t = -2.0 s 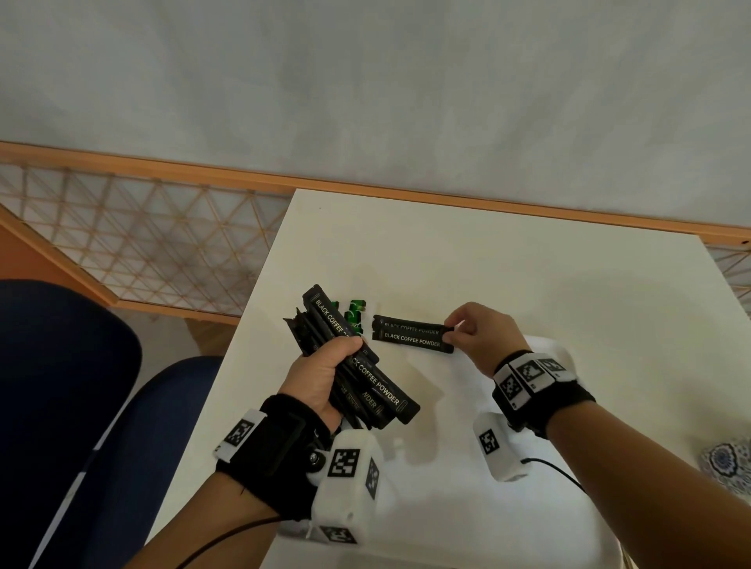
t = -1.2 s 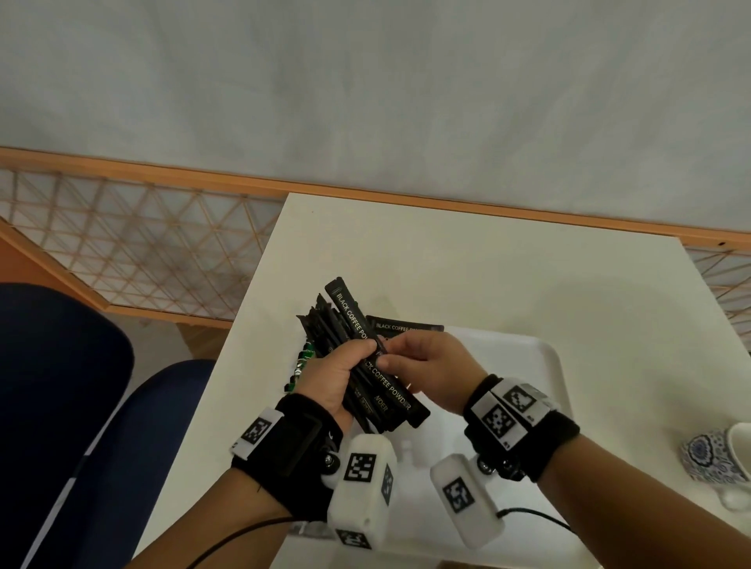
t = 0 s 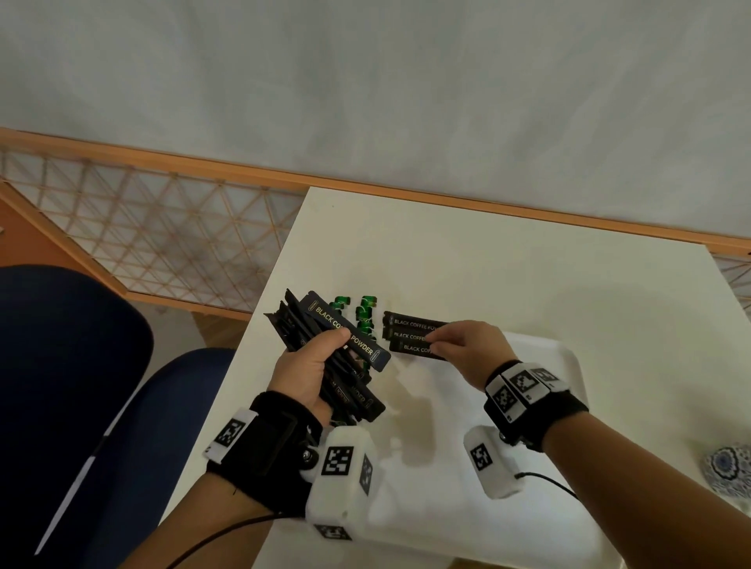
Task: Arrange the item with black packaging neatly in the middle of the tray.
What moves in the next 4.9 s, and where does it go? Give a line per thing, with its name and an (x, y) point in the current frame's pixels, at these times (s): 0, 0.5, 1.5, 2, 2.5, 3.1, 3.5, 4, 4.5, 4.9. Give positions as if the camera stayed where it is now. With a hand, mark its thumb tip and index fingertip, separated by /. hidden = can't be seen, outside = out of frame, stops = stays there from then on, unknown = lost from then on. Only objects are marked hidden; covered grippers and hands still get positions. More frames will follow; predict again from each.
bundle of black coffee sachets: (330, 355) (337, 358) (339, 361) (340, 362) (349, 366) (368, 392) (364, 397) (344, 383) (349, 381) (365, 391)
black coffee sachet: (346, 331) (354, 335) (424, 365) (418, 361) stops
black coffee sachet: hidden hidden hidden hidden hidden (387, 377) (413, 368) (424, 377) stops
black coffee sachet: hidden hidden hidden hidden hidden hidden hidden (371, 365) (376, 365) (400, 366)
left hand: (351, 332)/(355, 334) (359, 335)/(362, 339) (360, 335)/(353, 327) (362, 338)/(355, 332) (375, 347)/(371, 343) (395, 381)/(397, 373) (392, 379)/(390, 371) (366, 361)/(366, 363) (371, 362)/(370, 363) (390, 368)/(389, 366)
right hand: (432, 342)/(425, 339) (421, 338)/(414, 334) (443, 362)/(432, 358) (435, 356)/(428, 354) (423, 361)/(419, 341) (401, 405)/(400, 377) (427, 382)/(419, 372) (437, 367)/(421, 363) (435, 362)/(424, 356) (414, 372)/(408, 367)

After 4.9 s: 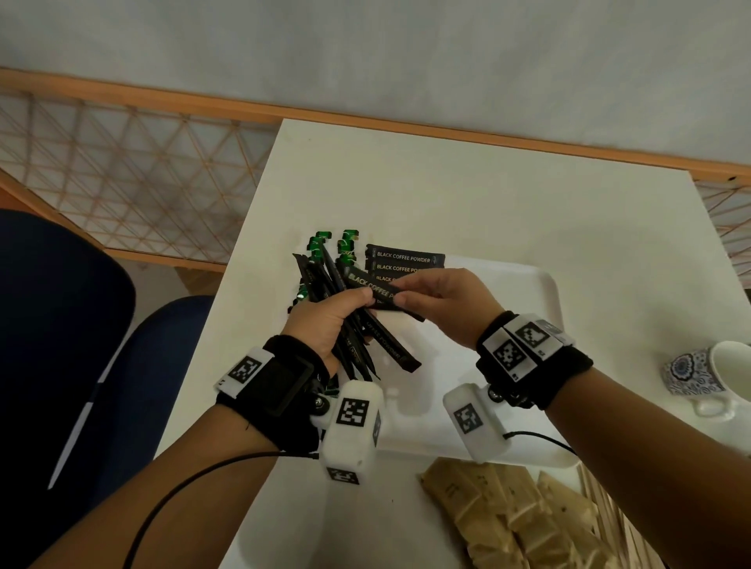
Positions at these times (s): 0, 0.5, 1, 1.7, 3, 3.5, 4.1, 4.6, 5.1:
bundle of black coffee sachets: (347, 317) (320, 314) (324, 313) (335, 320) (347, 320) (339, 323) (330, 326) (334, 327) (352, 339)
black coffee sachet: (381, 291) (401, 314) (400, 315) hidden hidden (400, 317) stops
black coffee sachet: hidden (359, 333) (373, 320) (395, 314) (401, 331) stops
black coffee sachet: hidden hidden hidden hidden (369, 285) (403, 310) (410, 339) (407, 341) hidden
black coffee sachet: hidden hidden hidden hidden hidden hidden hidden (358, 311) (382, 303)
left hand: (371, 294)/(370, 293) (337, 283)/(338, 286) (346, 293)/(339, 289) (365, 300)/(356, 293) (380, 302)/(376, 296) (373, 286)/(369, 301) (348, 286)/(350, 299) (353, 298)/(356, 300) (378, 303)/(380, 307)
right hand: (395, 295)/(388, 291) (421, 308)/(412, 303) (414, 311)/(409, 304) (404, 316)/(399, 315) (393, 291)/(390, 299) (412, 319)/(407, 313) (433, 333)/(420, 327) (416, 333)/(408, 327) (398, 322)/(386, 312)

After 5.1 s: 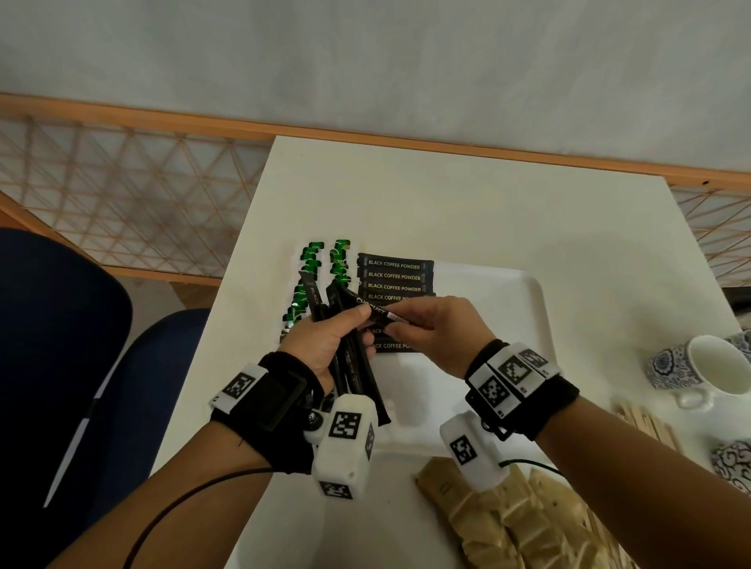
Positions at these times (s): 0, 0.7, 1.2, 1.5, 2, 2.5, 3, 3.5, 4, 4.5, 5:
bundle of black coffee sachets: (345, 343) (315, 339) (319, 339) (324, 338) (326, 340) (337, 340) (351, 334) (340, 353) (336, 366) (321, 366) (307, 352)
black coffee sachet: (373, 307) (396, 351) (386, 356) (381, 358) (393, 365) stops
black coffee sachet: hidden hidden hidden hidden hidden hidden (393, 336) (402, 350) (407, 396) (397, 396) (389, 390)
left hand: (369, 308)/(372, 312) (339, 298)/(333, 311) (342, 306)/(335, 309) (347, 304)/(341, 309) (347, 306)/(343, 313) (357, 306)/(355, 315) (364, 297)/(377, 283) (355, 307)/(366, 321) (366, 346)/(361, 339) (328, 320)/(342, 329) (332, 324)/(343, 323)
right hand: (389, 326)/(377, 316) (420, 346)/(409, 343) (403, 349)/(399, 343) (388, 356)/(369, 348) (450, 323)/(439, 288) (445, 321)/(444, 290) (376, 348)/(376, 346) (412, 333)/(391, 322) (416, 366)/(399, 354) (414, 371)/(405, 368) (405, 368)/(402, 363)

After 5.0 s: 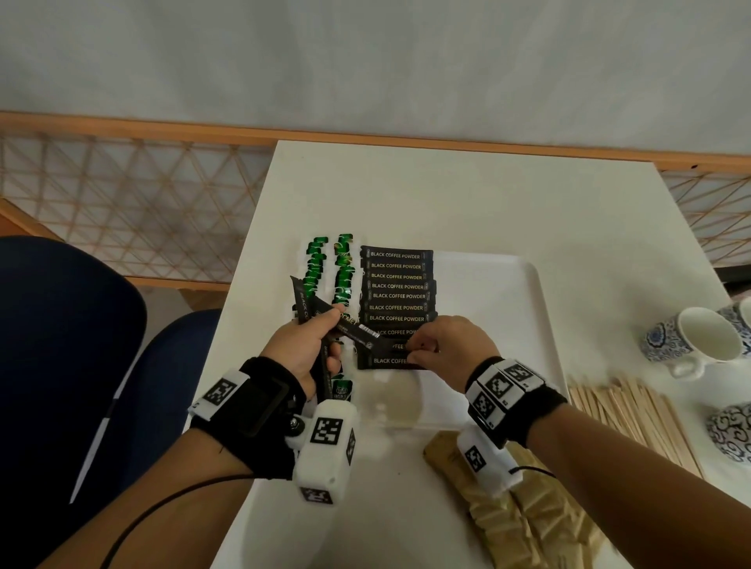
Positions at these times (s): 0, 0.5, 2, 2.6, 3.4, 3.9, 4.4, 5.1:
bundle of black coffee sachets: (317, 336) (332, 340) (347, 344) (340, 341) (359, 356) (294, 319) (311, 321) (343, 332)
black coffee sachet: (352, 328) (389, 329) hidden hidden (397, 401) stops
black coffee sachet: hidden hidden hidden (413, 361) (442, 327) (389, 386) (410, 407) (410, 407)
black coffee sachet: hidden hidden hidden hidden (395, 393) (352, 313) (376, 327) (399, 353)
left hand: (339, 309)/(349, 308) (369, 308)/(371, 318) (350, 311)/(357, 301) (376, 337)/(379, 326) (385, 359)/(388, 353) (323, 309)/(328, 298) (344, 324)/(349, 312) (371, 333)/(375, 342)
right hand: (409, 349)/(406, 345) (401, 333)/(394, 325) (376, 364)/(371, 367) (412, 358)/(402, 357) (440, 313)/(426, 305) (395, 376)/(386, 370) (397, 355)/(394, 353) (417, 358)/(409, 347)

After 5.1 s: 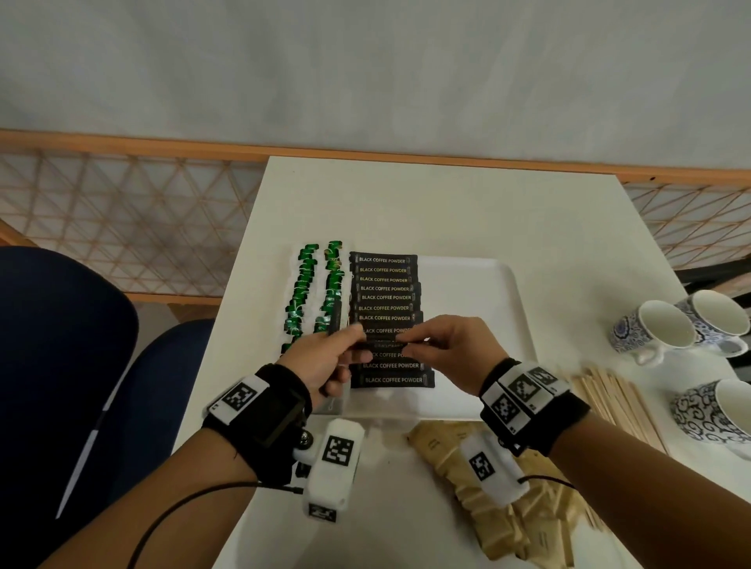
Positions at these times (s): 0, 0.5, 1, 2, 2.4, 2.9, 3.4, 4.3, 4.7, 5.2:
black coffee sachet: (387, 346) (378, 344) (387, 351) (393, 381) stops
black coffee sachet: hidden hidden hidden (361, 328) (383, 350) (391, 390) (412, 392) hidden hidden hidden
left hand: (361, 328)/(364, 337) (364, 322)/(367, 338) (355, 327)/(359, 325) (375, 329)/(374, 330) (367, 352)/(374, 327) (366, 346)/(369, 334) (397, 377)/(408, 370) (414, 377)/(400, 328) (414, 358)/(401, 311) (402, 364)/(409, 332)
right hand: (404, 350)/(396, 339) (401, 347)/(399, 334) (409, 350)/(403, 345) (390, 346)/(385, 337) (414, 358)/(404, 344) (422, 388)/(411, 388) (448, 380)/(434, 360) (440, 350)/(430, 319) (436, 324)/(430, 293) (438, 304)/(435, 279)

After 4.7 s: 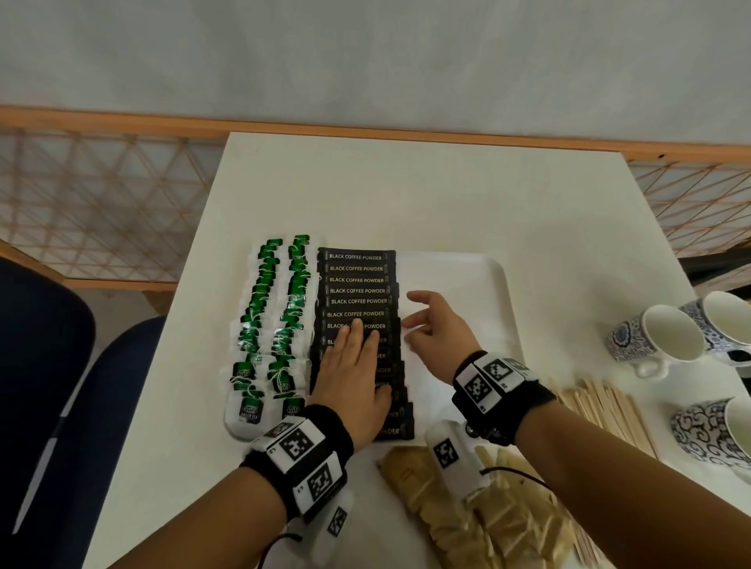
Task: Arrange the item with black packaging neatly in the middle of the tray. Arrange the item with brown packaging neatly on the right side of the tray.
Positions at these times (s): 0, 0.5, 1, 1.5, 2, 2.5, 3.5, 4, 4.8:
black coffee sachet: hidden hidden (380, 415) (374, 415) (358, 415) stops
pile of brown paper packets: (479, 510) (479, 510) (479, 510) (479, 510) (480, 514) (476, 511) (412, 511) (420, 517) (395, 512)
left hand: (386, 374)/(373, 319) (372, 383)/(381, 344) (362, 420)/(377, 395) (350, 430)/(367, 411) (428, 562)/(431, 463) outside/(435, 442) outside/(412, 485) (407, 529)/(432, 461) (376, 505)/(400, 470)
right hand: (414, 332)/(408, 296) (416, 309)/(414, 279) (417, 403)/(405, 382) (422, 402)/(409, 375) outside/(523, 472) outside/(548, 475) outside/(420, 492) (429, 547)/(433, 468) (428, 497)/(407, 477)

